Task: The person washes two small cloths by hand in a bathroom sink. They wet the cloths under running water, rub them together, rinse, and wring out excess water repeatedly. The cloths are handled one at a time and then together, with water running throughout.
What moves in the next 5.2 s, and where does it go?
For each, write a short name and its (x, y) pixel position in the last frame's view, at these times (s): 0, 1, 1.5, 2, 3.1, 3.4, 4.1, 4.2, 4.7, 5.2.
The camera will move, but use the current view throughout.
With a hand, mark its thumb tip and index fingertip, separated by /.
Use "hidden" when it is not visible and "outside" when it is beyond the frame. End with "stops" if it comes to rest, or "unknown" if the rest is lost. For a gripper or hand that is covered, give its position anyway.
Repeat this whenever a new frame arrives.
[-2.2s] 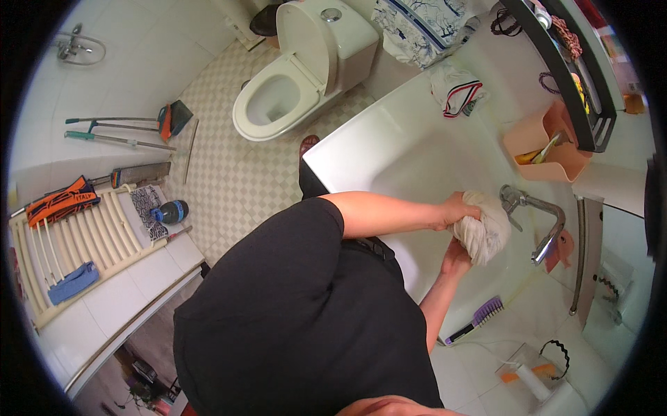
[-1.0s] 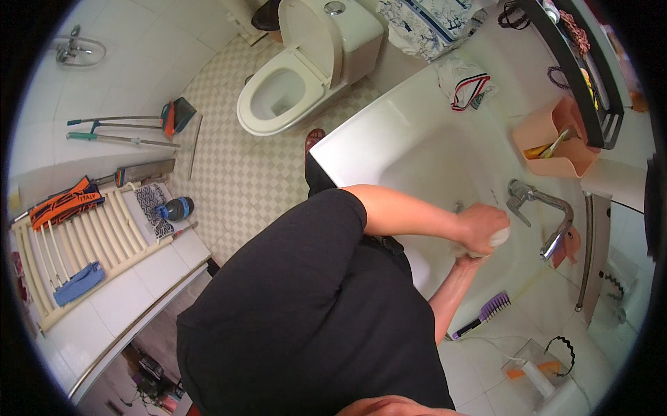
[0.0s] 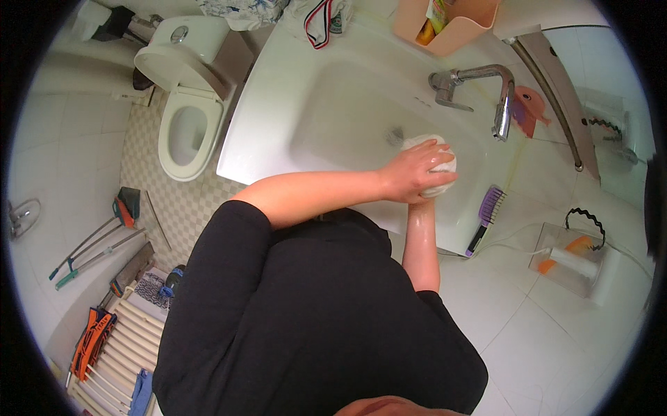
cream cloth: (436, 166) (341, 98) (282, 78) (281, 80) (293, 78) stops
left hand: (429, 195)/(454, 180) (334, 70)/(334, 57) (254, 57)/(270, 53) (254, 59)/(269, 54) (268, 60)/(275, 54) stops
right hand: (461, 174)/(441, 144) (405, 145)/(400, 145) (391, 145)/(390, 137) (380, 145)/(382, 147) (386, 149)/(393, 140) (387, 151)/(392, 144) stops

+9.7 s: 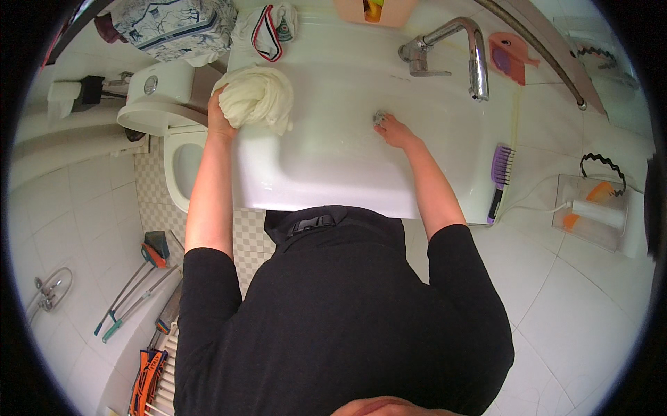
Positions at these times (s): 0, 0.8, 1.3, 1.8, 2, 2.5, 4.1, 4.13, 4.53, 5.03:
right hand: (375, 128)/(382, 125) (384, 122)/(387, 122) (443, 78)/(445, 72) (444, 76)/(444, 67) (445, 75)/(443, 66) (447, 74)/(444, 68) (374, 151)/(375, 166) (369, 147)/(368, 161) (382, 98)/(375, 97) (382, 119)/(384, 116)

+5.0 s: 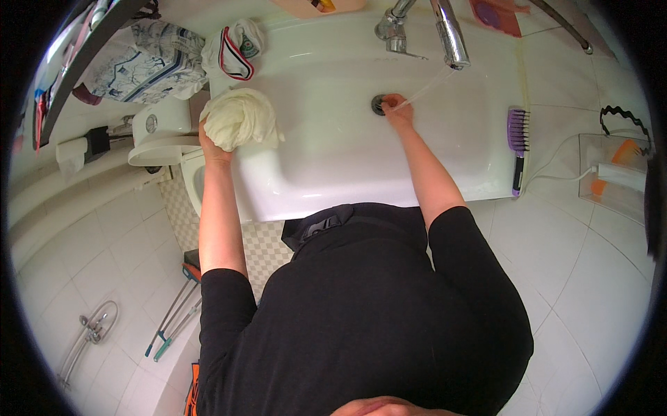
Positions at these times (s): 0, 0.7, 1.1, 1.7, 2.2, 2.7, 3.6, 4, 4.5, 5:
cream cloth: (241, 119) (241, 121) (242, 121) (285, 123) (422, 119) (430, 115) (410, 118) (418, 108) (437, 110) (461, 113)
white garment with red striped trim: (235, 50) (235, 50) (235, 50) (235, 50) (235, 50) (235, 50) (235, 50) (243, 39) (264, 54) (378, 107)
left hand: (207, 113)/(222, 98) (206, 117)/(221, 103) (206, 117)/(221, 102) (255, 100)/(267, 91) (428, 78)/(425, 73) (427, 94)/(426, 90) (368, 100)/(373, 84) (251, 54)/(239, 25) (251, 67)/(253, 39) (309, 82)/(320, 77)
right hand: (383, 104)/(385, 99) (383, 108)/(388, 105) (382, 107)/(388, 105) (386, 99)/(390, 100) (413, 108)/(393, 105) (403, 86)/(391, 84) (377, 105)/(376, 95) (413, 111)/(407, 98) (409, 110)/(416, 87) (399, 103)/(406, 98)

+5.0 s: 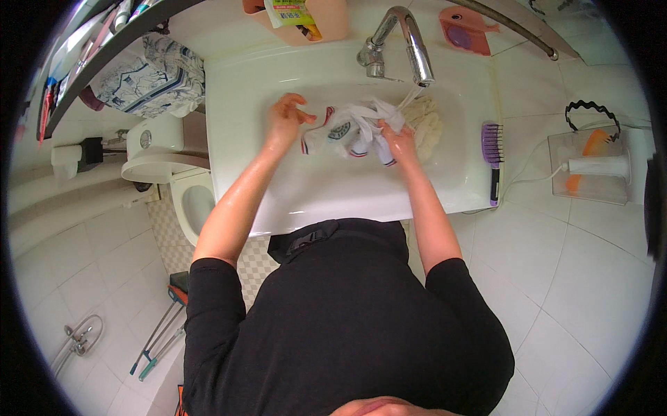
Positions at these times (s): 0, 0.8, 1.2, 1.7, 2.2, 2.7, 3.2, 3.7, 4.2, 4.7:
white garment with red striped trim: (360, 129) (385, 140) (359, 121) (366, 128) (381, 134) (356, 146) (340, 137) (340, 137) (354, 99) (331, 139)
left hand: (298, 105)/(307, 101) (333, 142)/(332, 124) (318, 115)/(325, 102) (344, 148)/(341, 128) (344, 153)/(337, 145) (314, 136)/(330, 132) (324, 136)/(323, 134) (299, 125)/(308, 122) (248, 84)/(281, 63) (293, 125)/(303, 121)
right hand: (379, 125)/(385, 121) (398, 154)/(407, 110) (405, 140)/(418, 114) (390, 141)/(391, 130) (396, 146)/(395, 138) (361, 159)/(359, 146) (362, 132)/(356, 127) (383, 139)/(383, 135) (455, 122)/(438, 100) (358, 145)/(356, 137)

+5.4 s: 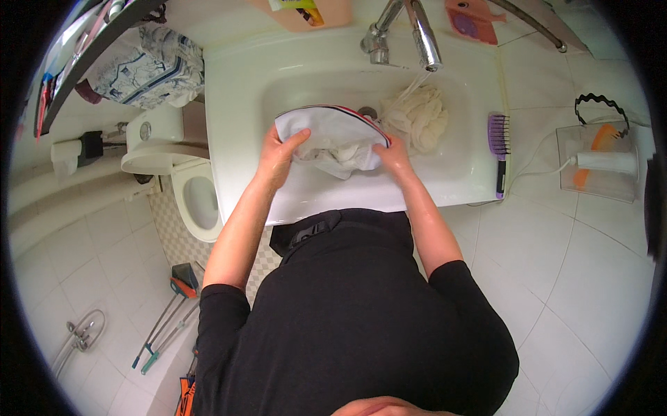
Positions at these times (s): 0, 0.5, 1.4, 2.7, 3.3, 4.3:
white garment with red striped trim: (333, 139) (342, 135) (343, 128) (345, 124) (338, 122) (337, 136)
left hand: (308, 131)/(305, 121) (312, 140)/(302, 135) (306, 134)/(304, 133) (319, 146)/(312, 117) (293, 117)/(296, 105) (309, 138)/(303, 125)
right hand: (373, 147)/(375, 138) (382, 137)/(388, 135) (386, 139)/(388, 135) (373, 147)/(376, 129) (388, 133)/(395, 120) (372, 149)/(361, 132)

